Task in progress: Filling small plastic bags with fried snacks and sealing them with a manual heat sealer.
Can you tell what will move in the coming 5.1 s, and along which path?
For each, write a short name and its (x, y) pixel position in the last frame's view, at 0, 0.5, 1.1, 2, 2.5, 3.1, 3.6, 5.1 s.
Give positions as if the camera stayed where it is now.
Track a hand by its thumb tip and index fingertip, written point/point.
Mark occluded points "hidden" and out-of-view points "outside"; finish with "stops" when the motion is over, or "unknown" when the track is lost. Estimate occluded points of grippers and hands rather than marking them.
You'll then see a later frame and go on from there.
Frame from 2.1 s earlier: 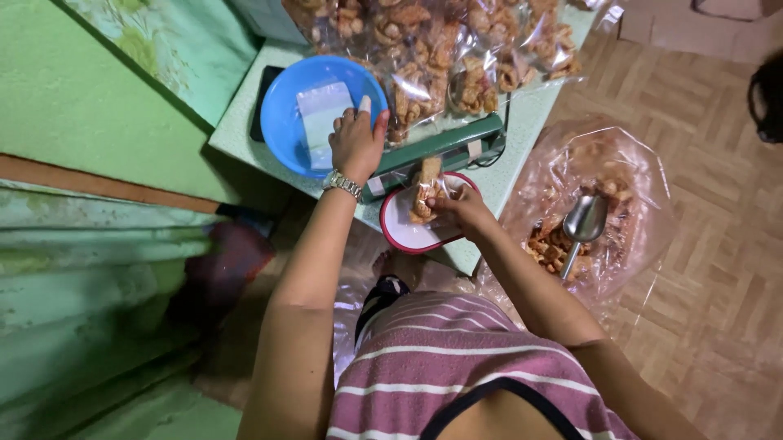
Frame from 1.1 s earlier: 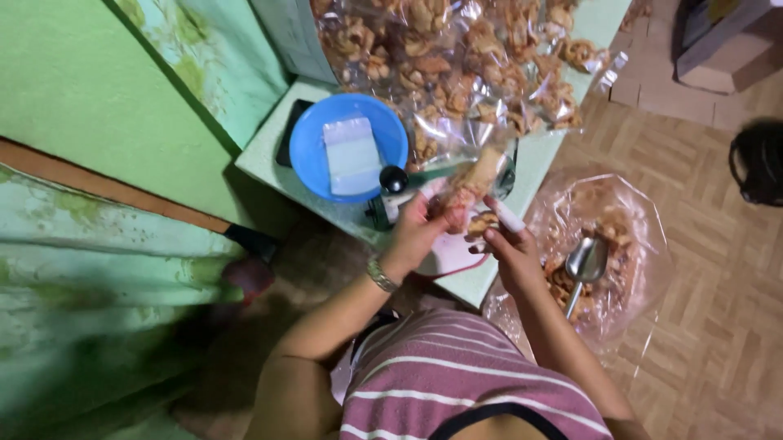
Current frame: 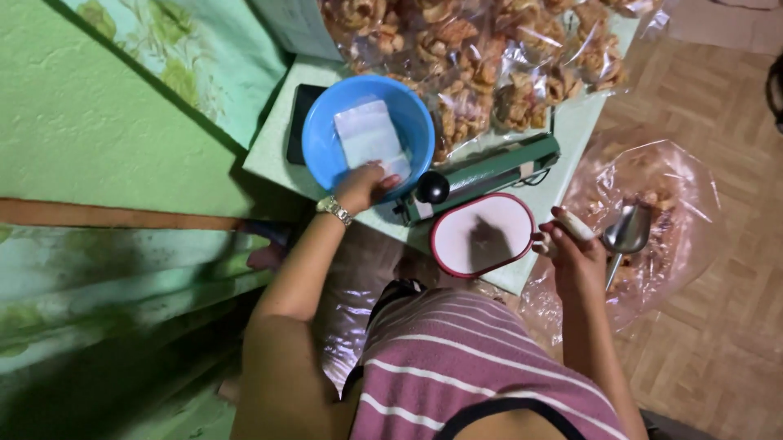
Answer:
small clear snack bag: (371, 137) (370, 138) (454, 136) (599, 285) (574, 222) (575, 230) (583, 240) (616, 253)
metal scoop: (628, 232) (628, 232) (624, 214) (637, 289) (606, 263) (592, 248) (609, 246) (677, 278)
left hand: (398, 177)/(385, 179) (383, 149)/(379, 126) (499, 153)/(504, 130) (613, 289)/(621, 286) (600, 225)/(588, 226) (584, 242)/(587, 238) (593, 249)/(599, 246) (631, 249)/(633, 245)
right hand: (553, 231)/(557, 210) (552, 237)/(555, 218) (606, 263)/(607, 268) (638, 324)/(639, 327) (598, 291)/(601, 288) (581, 262)/(582, 263) (590, 271)/(597, 265) (699, 313)/(695, 302)

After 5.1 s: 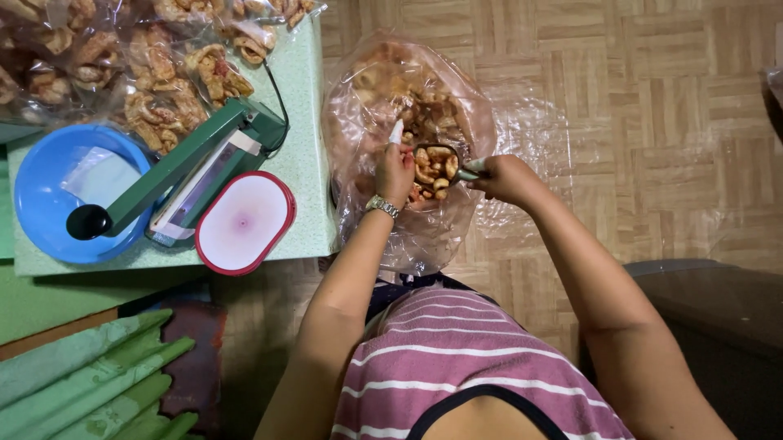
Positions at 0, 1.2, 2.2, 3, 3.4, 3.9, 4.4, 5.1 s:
small clear snack bag: (414, 165) (418, 153) (401, 147) (407, 154) (406, 144) (333, 180) (210, 218) (172, 225)
metal scoop: (438, 166) (435, 151) (415, 168) (403, 177) stops
left hand: (411, 157)/(410, 152) (410, 152)/(408, 149) (377, 150)/(371, 143) (408, 149)/(400, 139) (400, 131)/(388, 101) (344, 163)/(361, 129) (245, 223)/(216, 171) (183, 254)/(118, 203)
right hand: (471, 188)/(472, 177) (460, 157)/(465, 146) (415, 192)/(431, 166) (413, 176)/(410, 150) (412, 162)/(407, 124) (315, 183)/(281, 98) (203, 193)/(149, 176) (213, 210)/(217, 246)

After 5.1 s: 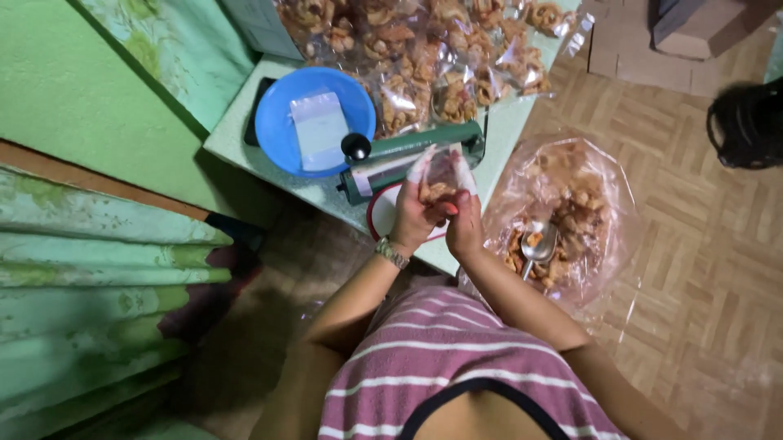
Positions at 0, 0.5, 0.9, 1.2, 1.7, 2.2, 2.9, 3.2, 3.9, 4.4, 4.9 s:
small clear snack bag: (440, 183) (427, 197) (435, 198) (435, 196) (434, 195) (426, 189) (431, 194) (426, 206) (432, 203) (377, 200) (380, 192)
left hand: (462, 210)/(430, 148) (416, 176)/(408, 154) (436, 179)/(428, 166) (445, 202)/(431, 155) (432, 219)/(423, 164) (438, 205)/(411, 161) (438, 194)/(417, 155) (417, 183)/(413, 163) (435, 191)/(432, 185) (330, 198)/(314, 189) (338, 171)/(324, 145)
right hand: (468, 190)/(436, 216) (452, 181)/(452, 159) (445, 193)/(459, 171) (444, 202)/(451, 178) (455, 191)/(465, 141) (467, 192)/(461, 170) (443, 202)/(448, 172) (445, 191)/(445, 169) (436, 192)/(442, 162) (373, 175)/(363, 170) (370, 137)/(370, 134)

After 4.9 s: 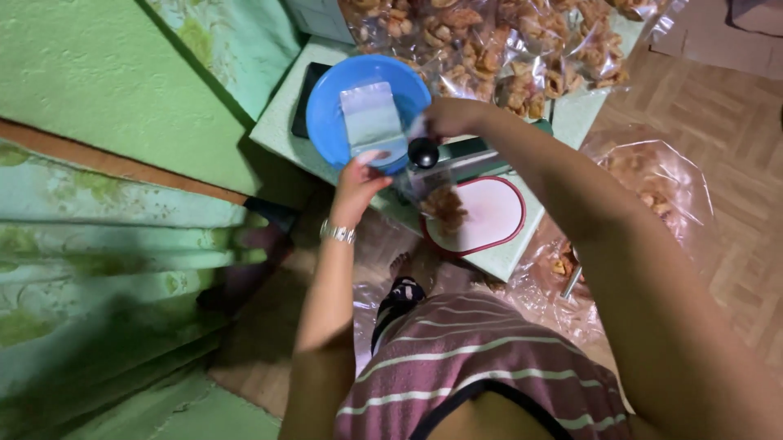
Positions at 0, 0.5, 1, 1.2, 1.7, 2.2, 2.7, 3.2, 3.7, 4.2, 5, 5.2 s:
small clear snack bag: (438, 199) (465, 202) (469, 200) (470, 199) (467, 194) (470, 193) (479, 200) (463, 57) (440, 52) hidden hidden hidden
small clear snack bag: hidden hidden hidden hidden hidden hidden hidden (370, 108) (367, 116) (467, 74) (612, 244) (605, 248)
metal scoop: (575, 271) (575, 271) (575, 271) (575, 271) (575, 271) (575, 271) (575, 271) (575, 271) (575, 271) (575, 271) (575, 271) (622, 249)
left hand: (397, 178)/(383, 149) (426, 160)/(440, 140) (432, 142)/(422, 124) (440, 123)/(418, 117) (437, 109)/(409, 121) (436, 107)/(407, 108) (449, 95)/(432, 99) (404, 148)/(390, 166) (380, 161)/(386, 162) (470, 104)/(476, 52) (612, 236)/(623, 229) (599, 236)/(614, 238)
right hand: (432, 140)/(431, 136) (464, 142)/(462, 142) (461, 140)/(471, 140) (461, 137)/(471, 138) (482, 188)/(496, 198) (473, 198)/(484, 187) (492, 218)/(492, 200) (484, 54)/(504, 74) (454, 68)/(466, 38) (527, 141)/(567, 79) (615, 282)/(615, 281) (581, 278)/(583, 278)

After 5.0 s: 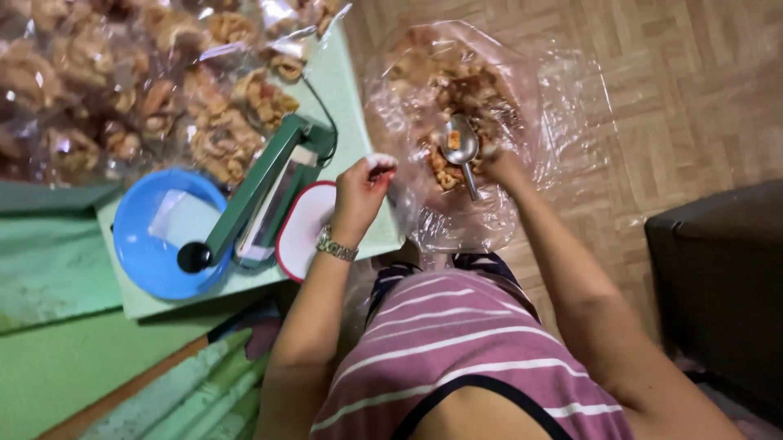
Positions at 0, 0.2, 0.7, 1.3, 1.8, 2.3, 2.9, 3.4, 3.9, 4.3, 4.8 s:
small clear snack bag: (394, 183) (406, 182) (401, 190) (400, 197) (402, 183) (412, 171) (442, 166) (455, 152) (473, 135) (476, 145) (464, 147)
metal scoop: (459, 144) (460, 141) (485, 154) (464, 171) (447, 167) (443, 155) (473, 150) (489, 145) (520, 132) (514, 141) (488, 137)
left hand: (393, 174)/(392, 163) (397, 173)/(407, 165) (400, 187)/(393, 179) (397, 193)/(400, 185) (404, 178)/(398, 171) (403, 175)/(407, 161) (435, 167)/(438, 155) (449, 153)/(445, 143) (464, 138)/(462, 132) (467, 138)/(465, 138) (457, 147)/(453, 145)
right hand: (472, 174)/(477, 169) (468, 177)/(473, 173) (509, 168)/(509, 170) (479, 194)/(489, 189) (457, 187)/(460, 187) (436, 177)/(446, 166) (494, 174)/(496, 168) (510, 168)/(511, 154) (560, 148)/(558, 138) (552, 158)/(558, 153) (515, 151)/(519, 140)

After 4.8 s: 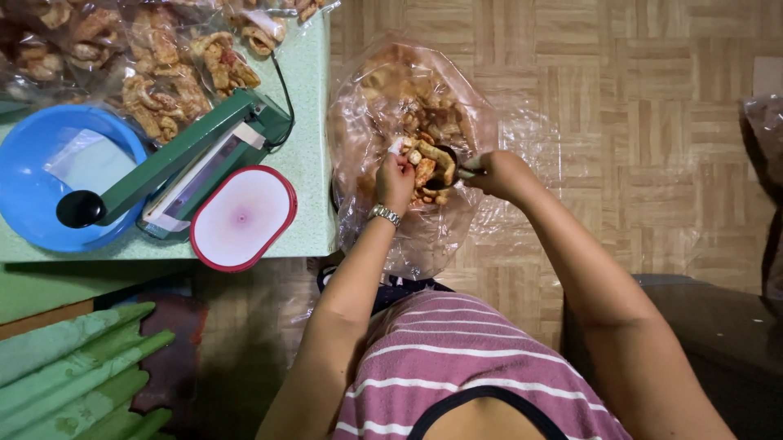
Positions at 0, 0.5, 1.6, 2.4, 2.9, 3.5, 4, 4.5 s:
small clear snack bag: (416, 171) (413, 163) (399, 157) (414, 169) (433, 186) (401, 228) (375, 213) (399, 207)
metal scoop: (439, 167) (432, 158) (437, 159) (422, 163) (414, 165) stops
long curved fried snack piece: hidden hidden hidden hidden hidden hidden (435, 175) (481, 172)
left hand: (410, 169)/(407, 166) (405, 167)/(407, 167) (389, 166)/(384, 167) (431, 173)/(433, 162) (401, 186)/(390, 157) (386, 236)/(386, 219) (357, 215)/(354, 215) (380, 217)/(381, 210)
right hand: (459, 187)/(466, 178) (456, 172)/(464, 160) (444, 185)/(455, 183) (423, 162)/(438, 132) (458, 191)/(459, 162) (442, 174)/(445, 163) (431, 174)/(431, 162) (508, 162)/(518, 139)

